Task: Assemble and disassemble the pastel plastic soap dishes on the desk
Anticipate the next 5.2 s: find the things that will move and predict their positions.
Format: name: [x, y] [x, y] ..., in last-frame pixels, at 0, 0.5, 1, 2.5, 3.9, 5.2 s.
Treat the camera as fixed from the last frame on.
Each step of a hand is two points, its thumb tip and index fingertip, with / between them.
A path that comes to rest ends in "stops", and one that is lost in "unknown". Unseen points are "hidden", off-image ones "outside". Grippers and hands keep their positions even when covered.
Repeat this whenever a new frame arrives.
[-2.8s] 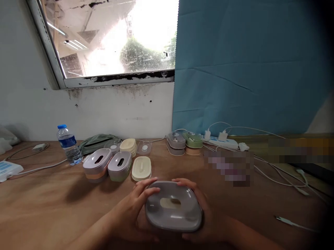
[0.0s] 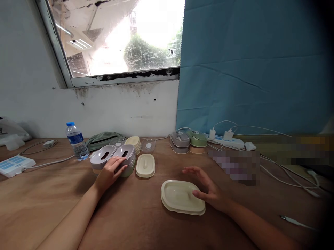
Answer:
cream soap dish base: [183, 197] [182, 197] [157, 161] [145, 162] stops
clear soap dish lid: [180, 136] [180, 136] [180, 136] [180, 136] [179, 136] [178, 143]
grey slotted soap dish tray: [180, 140] [180, 140] [180, 140] [180, 140] [179, 140] [178, 147]
left hand: [125, 167]/[127, 158] [127, 169]/[131, 162] [138, 184]/[144, 183] [137, 187]/[142, 189] [138, 187]/[146, 186] [138, 187]/[146, 187]
right hand: [193, 190]/[188, 170] [199, 216]/[182, 181] [158, 170]/[161, 161] [153, 174]/[149, 170] [180, 151]/[185, 138] [178, 155]/[184, 146]

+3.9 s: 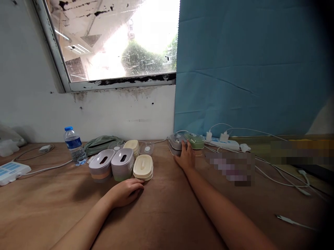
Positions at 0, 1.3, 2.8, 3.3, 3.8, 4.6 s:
clear soap dish lid: [177, 140] [177, 146] [188, 166] [153, 143] [146, 148] [146, 148]
grey slotted soap dish tray: [177, 143] [177, 150] [174, 209] [170, 207] [169, 202] [165, 193]
cream soap dish base: hidden hidden [174, 208] [171, 210] [170, 210] [166, 196]
left hand: [138, 191]/[146, 191] [138, 191]/[145, 191] [164, 231]/[156, 183] [158, 235]/[158, 189] [158, 219]/[159, 191] [159, 219]/[151, 182]
right hand: [178, 154]/[182, 141] [177, 158]/[182, 149] [203, 161]/[186, 162] [153, 141]/[153, 140] [148, 145]/[149, 143] [154, 160]/[152, 155]

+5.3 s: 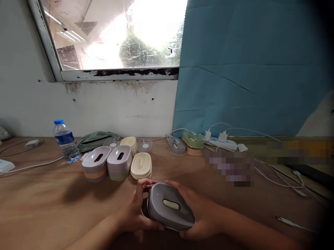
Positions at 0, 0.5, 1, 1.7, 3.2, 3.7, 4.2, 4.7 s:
grey slotted soap dish tray: [171, 206] [173, 205] [176, 166] [164, 155] [161, 146] stops
cream soap dish base: [171, 205] [173, 204] [170, 206] [166, 206] [144, 164] [142, 163] stops
left hand: [161, 234]/[153, 183] [162, 232]/[153, 183] [158, 229]/[155, 188] [156, 231]/[155, 205] [141, 180]/[145, 182] [139, 176]/[142, 172] [141, 178]/[147, 175] [143, 190]/[148, 193]
right hand: [188, 238]/[168, 183] [188, 234]/[173, 182] [175, 176]/[177, 167] [162, 166]/[165, 157] [181, 169]/[180, 168] [181, 169]/[178, 162] [175, 160]/[175, 146] [177, 161]/[176, 148]

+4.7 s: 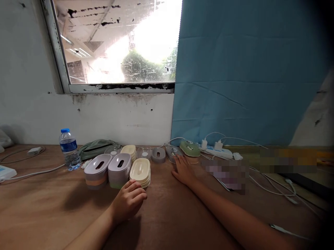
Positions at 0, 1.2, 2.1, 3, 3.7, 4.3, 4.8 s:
clear soap dish lid: [174, 152] [180, 178] [189, 177] [145, 151] stops
grey slotted soap dish tray: [174, 155] [179, 182] [172, 213] [169, 211] [169, 214] [169, 207] [185, 178]
left hand: [142, 196]/[146, 200] [143, 202]/[148, 206] [159, 235]/[156, 193] [158, 236]/[158, 199] [158, 243]/[154, 195] [159, 229]/[149, 190] [155, 242]/[155, 201]
right hand: [175, 170]/[174, 157] [179, 191]/[183, 166] [189, 183]/[187, 164] [147, 143]/[149, 143] [184, 246]/[164, 199] [184, 224]/[170, 193] [194, 178]/[182, 172]

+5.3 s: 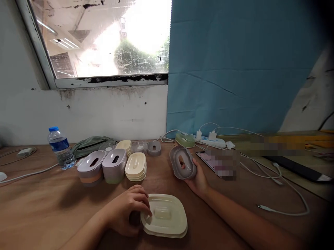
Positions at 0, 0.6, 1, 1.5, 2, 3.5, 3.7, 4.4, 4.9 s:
grey slotted soap dish tray: [183, 163] [186, 159] [183, 160] [179, 157] [157, 143] [153, 144] stops
cream soap dish base: [164, 215] [162, 192] [135, 163] stops
left hand: [141, 227]/[155, 221] [147, 214]/[155, 218] [134, 180]/[137, 178] [136, 176]/[139, 173] [136, 175]/[139, 171] [135, 178]/[138, 172] stops
right hand: [193, 159]/[184, 166] [198, 163]/[184, 165] [196, 163]/[184, 165] [186, 162]/[177, 162] [154, 147]/[158, 144] [151, 150]/[154, 145] stops

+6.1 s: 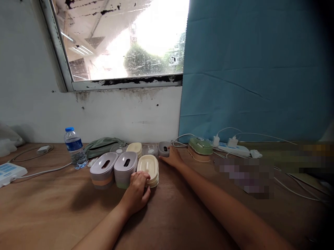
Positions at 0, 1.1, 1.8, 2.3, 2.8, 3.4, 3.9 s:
green slotted soap dish: [200, 147] [198, 191] [181, 216] [181, 216] [182, 215] [182, 215] [186, 214]
clear soap dish lid: [200, 142] [198, 184] [188, 197] [168, 139] [151, 149] stops
left hand: [148, 187]/[152, 181] [152, 193]/[156, 187] [169, 230]/[164, 192] [166, 228]/[167, 205] [165, 227]/[166, 224] [168, 234]/[172, 223] [174, 221]/[176, 213]
right hand: [161, 156]/[168, 148] [210, 199]/[204, 174] [209, 223]/[196, 191] [167, 141]/[165, 142] [153, 141]/[154, 141] [181, 189]/[177, 184] [207, 243]/[191, 217]

